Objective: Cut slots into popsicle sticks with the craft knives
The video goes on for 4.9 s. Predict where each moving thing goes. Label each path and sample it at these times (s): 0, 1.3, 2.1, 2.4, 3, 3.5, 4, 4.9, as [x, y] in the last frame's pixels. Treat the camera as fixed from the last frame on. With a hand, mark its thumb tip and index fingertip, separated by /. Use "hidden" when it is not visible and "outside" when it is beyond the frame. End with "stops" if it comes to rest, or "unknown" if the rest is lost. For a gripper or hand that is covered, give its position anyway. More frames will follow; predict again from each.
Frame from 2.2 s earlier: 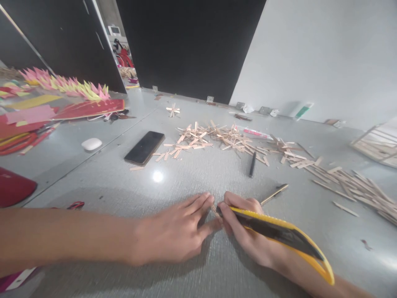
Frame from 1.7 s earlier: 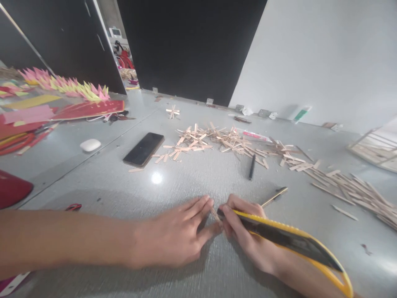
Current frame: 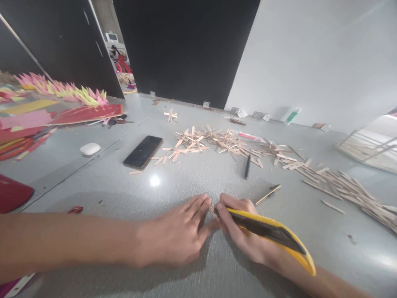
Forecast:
yellow utility knife: [268, 230] [265, 232] [270, 221] [269, 222] [264, 226] [264, 224] [263, 225] [260, 237]
right hand: [217, 204]/[229, 223] [215, 204]/[227, 222] [227, 201]/[226, 206] [222, 204]/[222, 207] [219, 206]/[216, 212] [220, 205]/[217, 212] [220, 205]/[217, 213] [218, 209]/[220, 219]

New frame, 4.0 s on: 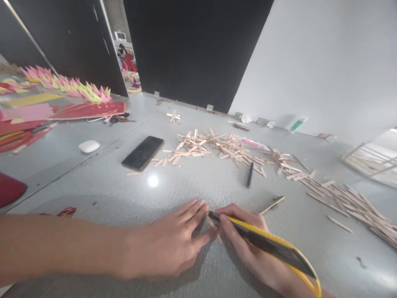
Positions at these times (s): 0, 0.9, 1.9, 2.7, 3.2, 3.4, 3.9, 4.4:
yellow utility knife: [267, 243] [263, 256] [292, 209] [258, 217] [241, 216] [233, 224] [231, 227] [228, 232]
popsicle stick with slot: [214, 228] [211, 224] [203, 222] [212, 231] [213, 229] stops
left hand: [201, 251]/[218, 225] [200, 254]/[217, 224] [204, 242]/[195, 225] [202, 254]/[205, 216] stops
right hand: [221, 217]/[217, 224] [218, 221]/[220, 231] [267, 193]/[250, 170] [247, 224]/[242, 213] [244, 221]/[236, 214] [251, 234]/[229, 223] [252, 238]/[229, 230] [265, 255]/[224, 224]

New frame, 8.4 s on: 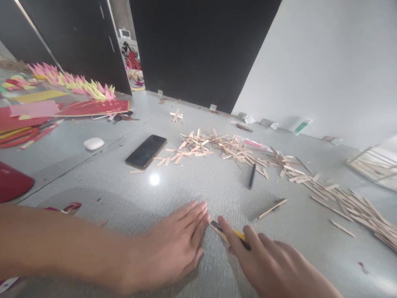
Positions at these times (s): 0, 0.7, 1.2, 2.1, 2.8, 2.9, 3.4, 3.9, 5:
yellow utility knife: hidden [222, 228] [224, 230] [264, 224] [308, 246] [316, 254] [279, 252] [277, 253] [277, 248]

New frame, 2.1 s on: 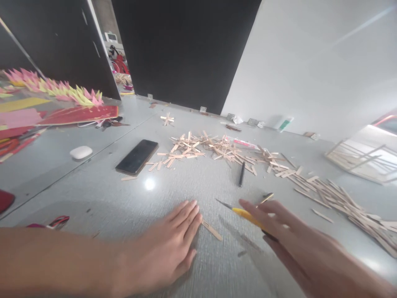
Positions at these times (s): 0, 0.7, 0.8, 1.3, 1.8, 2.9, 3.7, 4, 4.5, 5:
yellow utility knife: [251, 219] [288, 235] [295, 241] [264, 243] [263, 244] [263, 240] [261, 242] [261, 240] [259, 243] [261, 248]
right hand: [271, 233]/[248, 210] [242, 220]/[245, 232] [236, 219]/[230, 220] [220, 221]/[215, 226] [222, 222]/[216, 228] [212, 221]/[210, 229] [212, 219]/[211, 226] [213, 219]/[213, 230] [211, 219]/[221, 236] [212, 219]/[223, 237]

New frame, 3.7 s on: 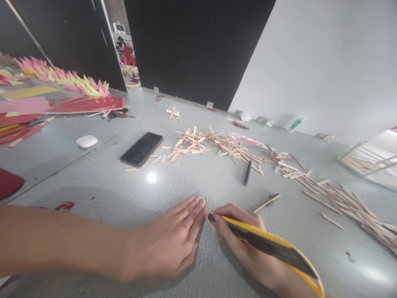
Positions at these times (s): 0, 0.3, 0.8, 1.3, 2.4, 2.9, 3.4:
yellow utility knife: [267, 243] [266, 241] [265, 244] [268, 254] [271, 242] [270, 245] [279, 261]
right hand: [216, 215]/[214, 223] [217, 216]/[215, 227] [215, 216]/[224, 233] [216, 216]/[226, 234] [216, 213]/[225, 233] [216, 215]/[226, 233] [215, 220]/[229, 236]

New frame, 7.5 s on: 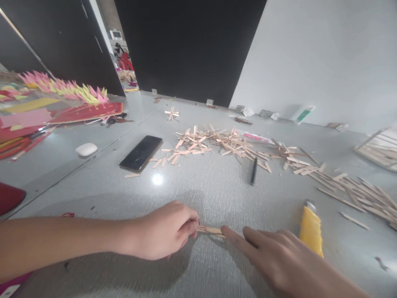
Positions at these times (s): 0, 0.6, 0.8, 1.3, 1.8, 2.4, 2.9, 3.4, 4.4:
popsicle stick with slot: [210, 230] [210, 230] [209, 229] [209, 229] [209, 228] [208, 229] [208, 225] [209, 225] [207, 222]
thin gold craft knife: [218, 234] [216, 233] [215, 237] [211, 238] [210, 237] [209, 233] [216, 231] [223, 230] hidden
right hand: [264, 249]/[225, 228] [259, 249]/[224, 233] [252, 255]/[224, 230] [243, 260]/[218, 236] [237, 261]/[214, 237] [235, 251]/[214, 232] [229, 256]/[214, 228] [267, 251]/[232, 229] unknown

